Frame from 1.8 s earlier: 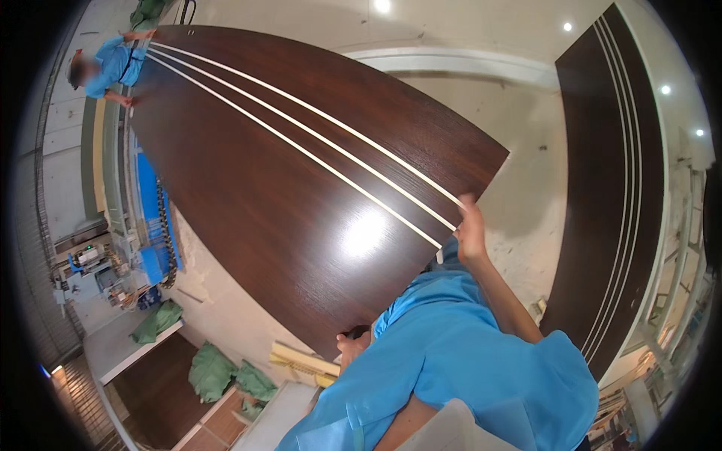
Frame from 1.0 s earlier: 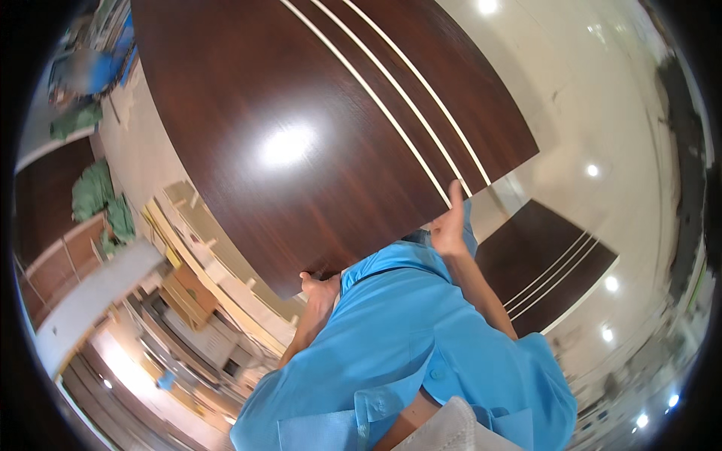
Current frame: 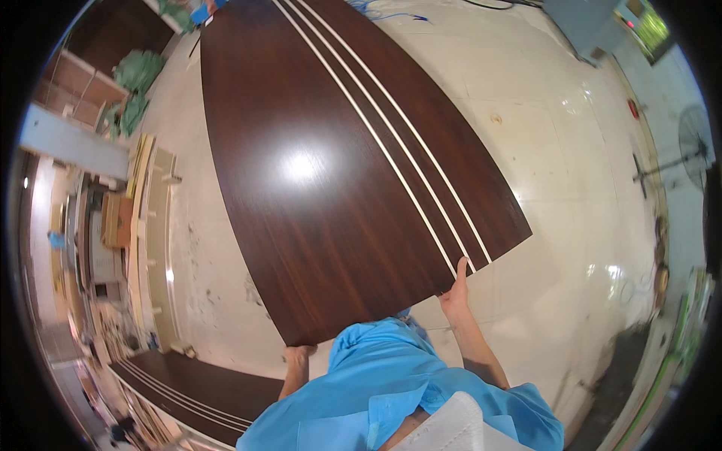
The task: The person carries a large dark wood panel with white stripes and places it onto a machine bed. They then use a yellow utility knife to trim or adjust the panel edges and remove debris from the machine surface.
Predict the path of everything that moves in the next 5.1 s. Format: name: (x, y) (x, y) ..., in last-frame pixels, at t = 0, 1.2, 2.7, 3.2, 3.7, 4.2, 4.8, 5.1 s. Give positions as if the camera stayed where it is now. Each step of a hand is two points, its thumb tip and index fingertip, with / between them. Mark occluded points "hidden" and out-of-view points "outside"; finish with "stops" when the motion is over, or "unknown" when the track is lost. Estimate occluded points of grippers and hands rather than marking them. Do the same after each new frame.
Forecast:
dark wood panel with white stripes: (333, 152) (370, 24) outside outside outside outside outside outside
left hand: (284, 337)/(291, 329) (434, 159)/(440, 164) outside outside outside outside outside outside
right hand: (462, 261)/(442, 260) (492, 47)/(487, 61) outside outside outside outside stops

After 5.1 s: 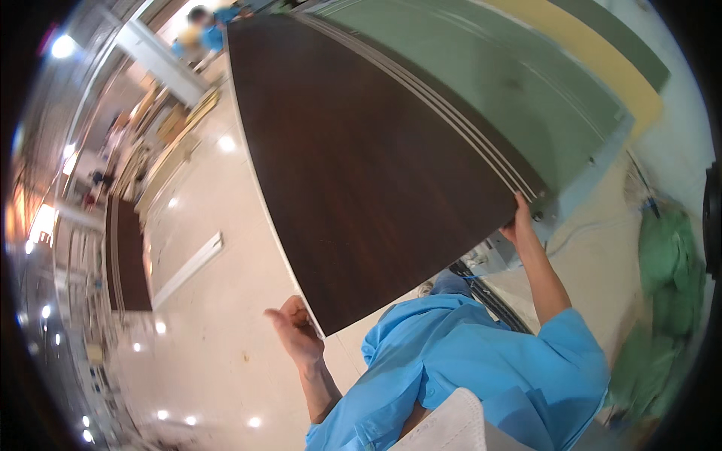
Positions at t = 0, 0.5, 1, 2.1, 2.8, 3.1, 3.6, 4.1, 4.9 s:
dark wood panel with white stripes: (350, 147) (373, 130) (499, 106) (600, 121) (553, 117) (560, 62) (558, 56) stops
left hand: (263, 310)/(313, 307) (240, 254)/(265, 211) (385, 87)/(348, 67) unknown
right hand: (515, 192)/(498, 194) (517, 194)/(503, 197) (549, 197)/(552, 193) (620, 114)/(622, 106) (646, 107)/(644, 109) (648, 116)/(645, 108) (644, 119)/(643, 105) (645, 116)/(643, 102) (649, 108)/(646, 92)

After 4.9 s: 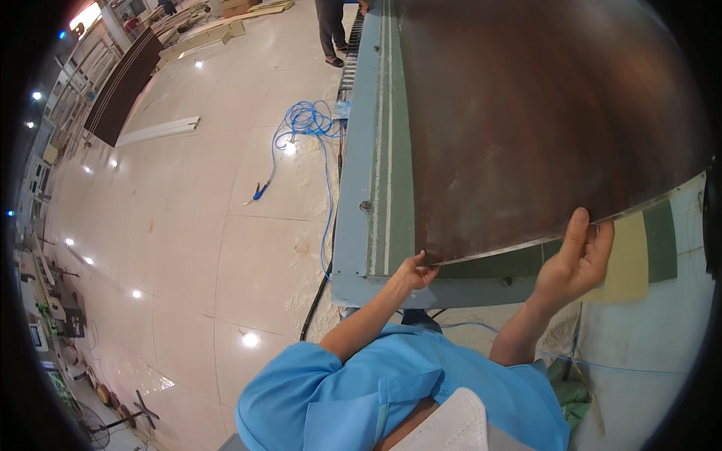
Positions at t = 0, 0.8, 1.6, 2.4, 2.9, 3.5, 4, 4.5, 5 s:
dark wood panel with white stripes: (530, 118) (540, 125) (541, 117) (523, 100) (531, 108) (531, 132) (533, 129) (534, 138) (529, 146)
left hand: (423, 253)/(430, 263) (421, 252)/(425, 255) (410, 251)/(415, 253) (400, 250)/(404, 250) (394, 249)/(398, 249) (403, 250)/(408, 251) (413, 249)/(417, 250) stops
right hand: (585, 212)/(596, 194) (604, 217)/(607, 203) (589, 222)/(588, 204) (564, 229)/(576, 197) (574, 233)/(587, 205) (601, 225)/(602, 212) (617, 228)/(608, 225) (617, 236)/(607, 237) (608, 245)/(598, 242)

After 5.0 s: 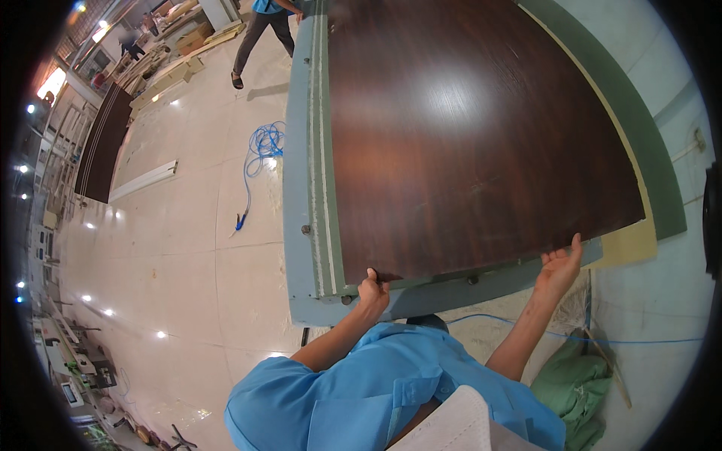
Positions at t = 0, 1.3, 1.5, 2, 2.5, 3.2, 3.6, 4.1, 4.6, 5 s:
dark wood panel with white stripes: (463, 130) (442, 171) (433, 189) (420, 197) (411, 153) (398, 220) (404, 240) (410, 239) (393, 183) (388, 158)
left hand: (369, 268)/(374, 268) (369, 280)/(373, 279) (368, 280)/(372, 279) (316, 284)/(313, 284) (300, 233)/(304, 231) (312, 229)/(308, 224) (325, 240)/(316, 225) (329, 247)/(321, 233) (334, 245)/(316, 231) (337, 231)/(323, 218)
right hand: (580, 235)/(568, 230) (524, 253)/(517, 254) (522, 254)/(516, 254) (527, 262)/(525, 263) (550, 218)/(556, 226) (552, 219)/(561, 228) (554, 216)/(565, 222) (554, 219)/(565, 220) (557, 223)/(565, 224) (536, 227)/(547, 228)

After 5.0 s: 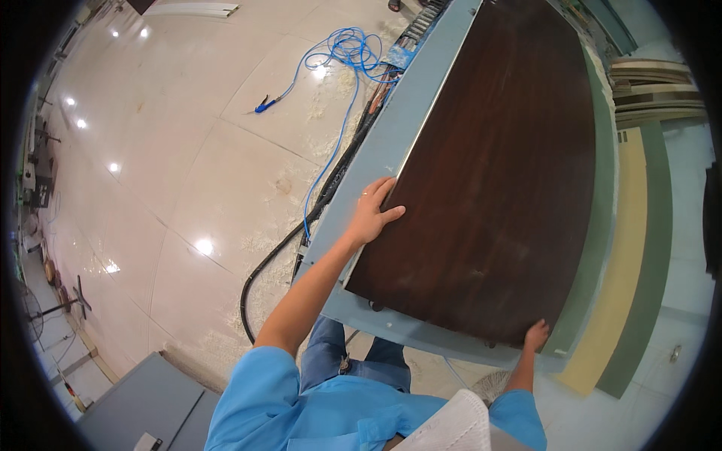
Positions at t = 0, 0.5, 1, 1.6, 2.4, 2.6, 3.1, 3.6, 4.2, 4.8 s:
dark wood panel with white stripes: (502, 175) (495, 202) (442, 198) stops
left hand: (402, 209)/(394, 180) (374, 274)/(365, 248) (221, 338)/(226, 339) (137, 309)/(140, 306) (106, 333)/(109, 330) (87, 338)/(90, 336) (74, 381)/(81, 383) (72, 378)/(77, 380) (78, 342)/(80, 343) (72, 299)/(74, 297)
right hand: (542, 318)/(547, 323) (410, 247)/(428, 225) (358, 241)/(382, 216) (252, 240)/(262, 234) (56, 246)/(59, 245) (55, 280)/(58, 279) (56, 336)/(56, 336) unknown

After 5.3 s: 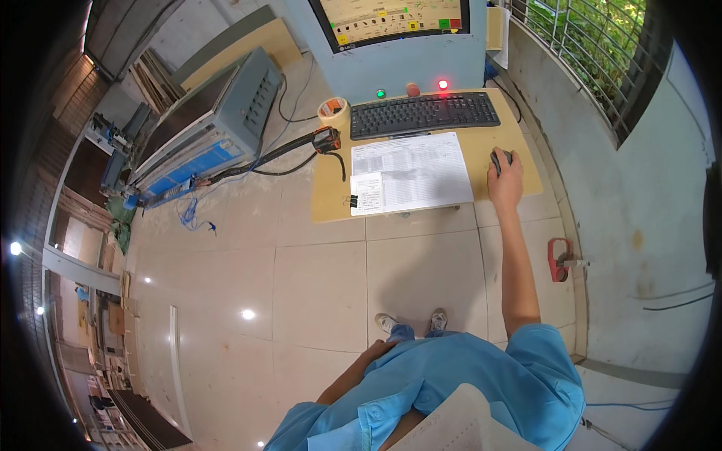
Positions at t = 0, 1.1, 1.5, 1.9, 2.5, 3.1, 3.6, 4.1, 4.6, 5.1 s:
black computer mouse: (501, 160) (517, 155) (522, 155) stops
left hand: (396, 343)/(388, 346) (343, 325)/(347, 330) (339, 343)/(347, 347) (339, 342)/(351, 345) (334, 332)/(346, 335) stops
right hand: (495, 166)/(498, 150) (509, 153)/(528, 139) (512, 150)/(535, 138) (516, 150)/(540, 139) (518, 152)/(541, 141) (516, 153)/(539, 140) (517, 154)/(529, 139) (517, 157)/(523, 143) stops

